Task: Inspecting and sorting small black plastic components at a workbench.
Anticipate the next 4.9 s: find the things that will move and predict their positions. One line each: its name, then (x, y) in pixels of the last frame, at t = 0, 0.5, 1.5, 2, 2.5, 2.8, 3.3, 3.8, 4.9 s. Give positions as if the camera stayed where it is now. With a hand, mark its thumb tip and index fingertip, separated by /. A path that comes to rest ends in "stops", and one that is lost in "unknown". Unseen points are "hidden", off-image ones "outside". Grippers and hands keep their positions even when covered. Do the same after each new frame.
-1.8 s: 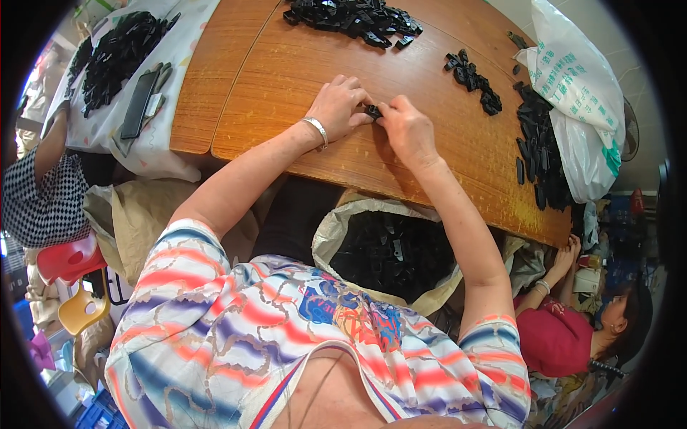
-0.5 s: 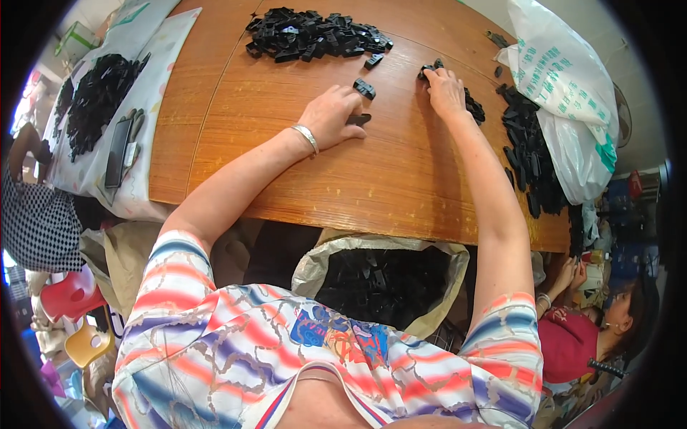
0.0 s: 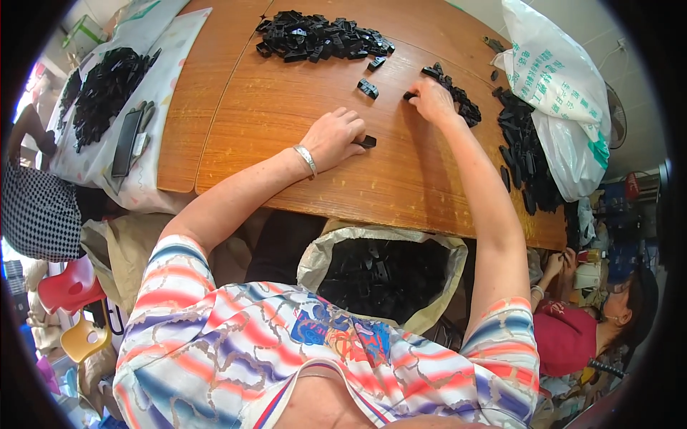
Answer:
black plastic shell: (367, 142) (363, 137) (357, 137) (388, 231) hidden hidden hidden hidden hidden
black plastic insert: (410, 97) (394, 122) (362, 138) (394, 231) hidden hidden hidden hidden hidden
black plastic shell: (368, 89) (368, 89) (368, 89) (370, 89) (385, 129) (383, 127) (382, 126) (381, 128) (410, 211)
black plastic insert: hidden (441, 112) (441, 112) (441, 112) (440, 114) (430, 120) (389, 127) (389, 127) (415, 213)
left hand: (360, 150)/(355, 138) (352, 140)/(352, 128) (350, 139)/(351, 128) (362, 96)/(369, 76) (382, 120)/(381, 120) (373, 133)/(373, 119) (374, 131)/(375, 120) (373, 131)/(375, 121) (365, 38)/(360, 25)
right hand: (413, 99)/(411, 92) (398, 132)/(398, 121) (367, 147)/(368, 136) (393, 242)/(395, 225) (445, 121)/(443, 115) (430, 130)/(437, 122) (398, 127)/(400, 120) (395, 132)/(396, 122) (416, 222)/(420, 207)

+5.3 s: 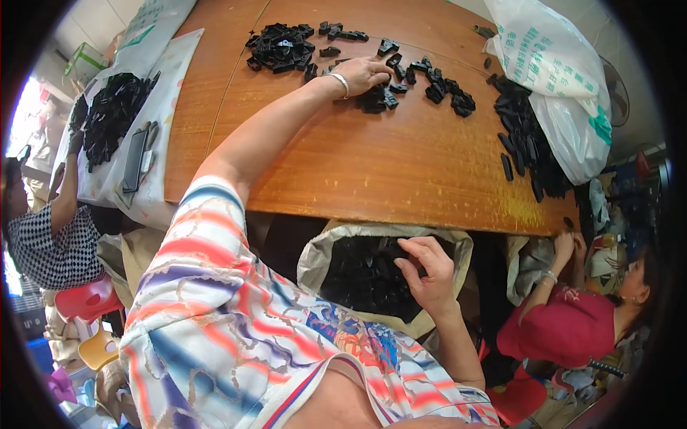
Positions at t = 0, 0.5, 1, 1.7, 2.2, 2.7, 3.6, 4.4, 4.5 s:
bunch of black plastic parts: (378, 94) (387, 116) (387, 110) stops
black plastic insert: hidden hidden (391, 144) (371, 151) (369, 151) hidden hidden hidden hidden
black plastic shell: hidden (337, 104) (337, 104) (337, 104) (337, 104) (343, 105) (338, 136) stops
black plastic insert: hidden hidden hidden hidden hidden hidden (359, 127) (345, 136) (344, 136)
left hand: (387, 75)/(390, 71) (373, 133)/(374, 118) (362, 155)/(365, 141) (359, 156)/(357, 144) (361, 153)/(359, 140) (343, 105)/(341, 99) (342, 144)/(340, 132) stops
right hand: (400, 259)/(403, 242) (388, 291)/(389, 277) (401, 148)/(398, 139) (371, 156)/(372, 145) (372, 158)/(370, 142) (393, 217)/(396, 209) (358, 134)/(366, 127) (350, 141)/(348, 132) (350, 141)/(347, 132)

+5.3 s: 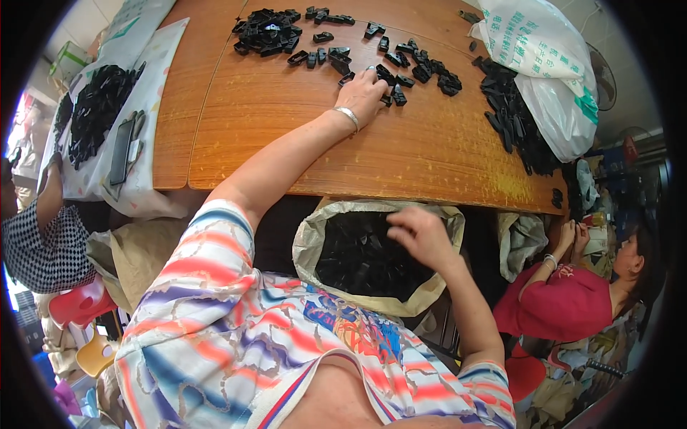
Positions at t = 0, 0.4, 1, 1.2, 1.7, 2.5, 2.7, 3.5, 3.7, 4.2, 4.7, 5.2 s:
black plastic shell: (384, 100) (363, 116) (362, 134) (361, 131) (355, 131) (365, 164) hidden hidden hidden hidden hidden hidden
black plastic insert: hidden hidden (378, 106) (382, 129) (375, 124) (372, 165) hidden hidden hidden hidden hidden hidden
black plastic shell: (347, 79) (347, 79) (347, 79) (347, 79) (347, 79) (347, 79) (349, 80) (348, 107) (355, 109) (352, 114) (348, 111) (363, 153)
black plastic insert: hidden hidden hidden hidden hidden hidden hidden (372, 94) (381, 124) (366, 106) (356, 112) (372, 151)
left hand: (382, 103)/(385, 91) (362, 120)/(361, 110) (357, 137)/(360, 133) (355, 137)/(362, 122) (349, 138)/(348, 124) (358, 114)/(351, 100) (354, 89)/(343, 77) (345, 106)/(355, 94) (346, 110)/(352, 98) (346, 117)/(345, 105) (347, 118)/(345, 106) (325, 88)/(324, 80)
right hand: (393, 230)/(394, 219) (387, 96)/(386, 90) (384, 106)/(387, 103) (386, 125)/(387, 123) (374, 132)/(376, 119) (375, 174)/(374, 159) (390, 234)/(387, 217) (376, 98)/(375, 94) (382, 124)/(382, 116) (369, 114)/(372, 101) (360, 118)/(358, 108) (375, 159)/(370, 145)

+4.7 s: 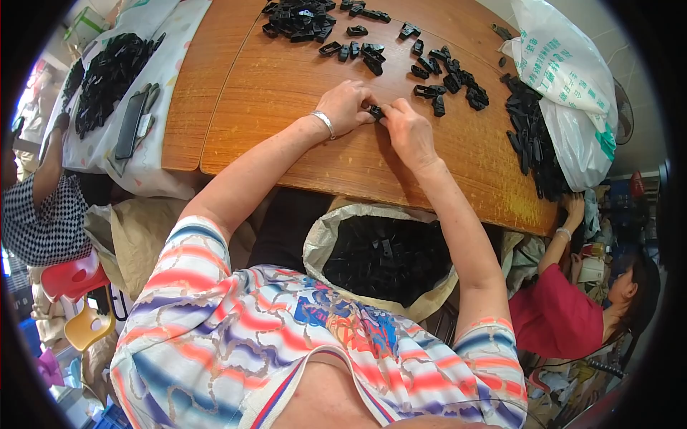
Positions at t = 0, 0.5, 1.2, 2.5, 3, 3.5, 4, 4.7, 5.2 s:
black plastic shell: (375, 112) (386, 155) hidden hidden hidden hidden hidden hidden hidden
black plastic insert: (380, 113) (392, 155) hidden hidden hidden hidden hidden hidden hidden
black plastic shell: hidden hidden (359, 90) (350, 90) (344, 88) (351, 96) hidden hidden hidden
black plastic insert: hidden hidden (424, 95) (363, 117) (359, 85) (357, 98) hidden hidden hidden
black plastic shell: hidden hidden hidden hidden hidden hidden (355, 53) (350, 65) (353, 97)
black plastic insert: hidden hidden hidden hidden hidden hidden hidden (377, 65) (367, 89)
left hand: (370, 116)/(370, 105) (351, 83)/(351, 75) (350, 87)/(350, 78) (360, 103)/(357, 109) (345, 96)/(341, 85) (346, 100)/(344, 91) (348, 50)/(361, 41) (346, 67)/(346, 62) (363, 86)/(364, 83)
right hand: (384, 119)/(384, 109) (395, 163)/(391, 148) (423, 97)/(420, 92) (372, 121)/(371, 107) (359, 91)/(359, 80) (360, 104)/(360, 94) (400, 268)/(400, 253) (375, 73)/(381, 65) (366, 97)/(364, 78)

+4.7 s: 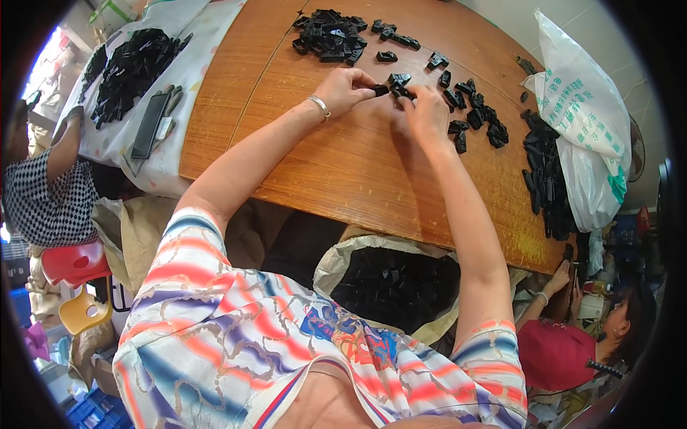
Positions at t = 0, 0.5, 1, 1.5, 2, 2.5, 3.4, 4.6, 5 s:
black plastic shell: (378, 91) (379, 125) (374, 119) (367, 115) (403, 261) hidden hidden hidden hidden
black plastic insert: (404, 93) (393, 118) (385, 120) (372, 118) (408, 264) hidden hidden hidden hidden
black plastic shell: hidden hidden (446, 124) (446, 124) (446, 124) (438, 148) (428, 148) hidden hidden
black plastic insert: hidden hidden hidden hidden hidden (495, 138) (436, 150) hidden hidden
black plastic shell: hidden hidden (461, 140) (461, 140) (461, 140) (461, 140) (461, 140) hidden (439, 149)
left hand: (374, 93)/(373, 87) (390, 115)/(390, 111) (371, 126)/(373, 110) (367, 123)/(368, 109) (433, 130)/(434, 109) (425, 146)/(429, 135) (419, 153)/(421, 141) (460, 144)/(461, 127) (436, 142)/(436, 140)
right hand: (401, 101)/(408, 93) (391, 126)/(391, 107) (384, 123)/(385, 114) (382, 125)/(379, 115) (408, 271)/(409, 256) (497, 145)/(496, 137) (431, 154)/(436, 143) (435, 246)/(436, 238) (495, 131)/(490, 124)

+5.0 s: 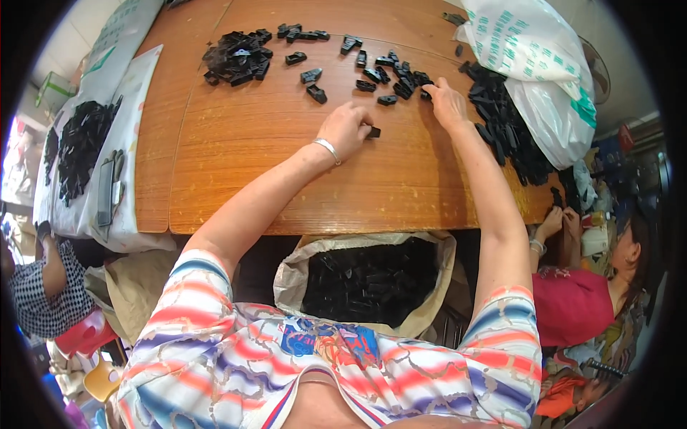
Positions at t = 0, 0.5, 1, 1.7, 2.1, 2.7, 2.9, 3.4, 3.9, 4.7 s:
black plastic shell: (371, 132) (379, 141) (363, 133) (354, 132) (373, 268) hidden hidden hidden hidden hidden
black plastic insert: (426, 94) (386, 153) (372, 152) (360, 135) (378, 268) hidden hidden hidden hidden hidden
black plastic shell: (317, 94) (317, 94) (317, 94) (317, 94) (316, 93) (343, 118) (347, 134) (341, 129) (335, 129) (342, 136)
black plastic insert: hidden (435, 110) (435, 110) (435, 110) (435, 110) (434, 106) (417, 129) (404, 130) (341, 129) (343, 138)
left hand: (366, 126)/(366, 124) (377, 149)/(381, 130) (363, 155)/(360, 146) (350, 137)/(348, 126) (307, 93)/(317, 80) (339, 126)/(339, 120) (340, 136)/(346, 129) (331, 133)/(328, 117) (330, 133)/(327, 122) (335, 135)/(332, 125)
right hand: (431, 94)/(424, 88) (384, 141)/(381, 143) (374, 158)/(372, 145) (363, 141)/(361, 128) (383, 272)/(381, 257) (432, 107)/(437, 99) (411, 116)/(421, 119) (408, 133)/(403, 121) (345, 133)/(344, 122) (348, 144)/(348, 130)

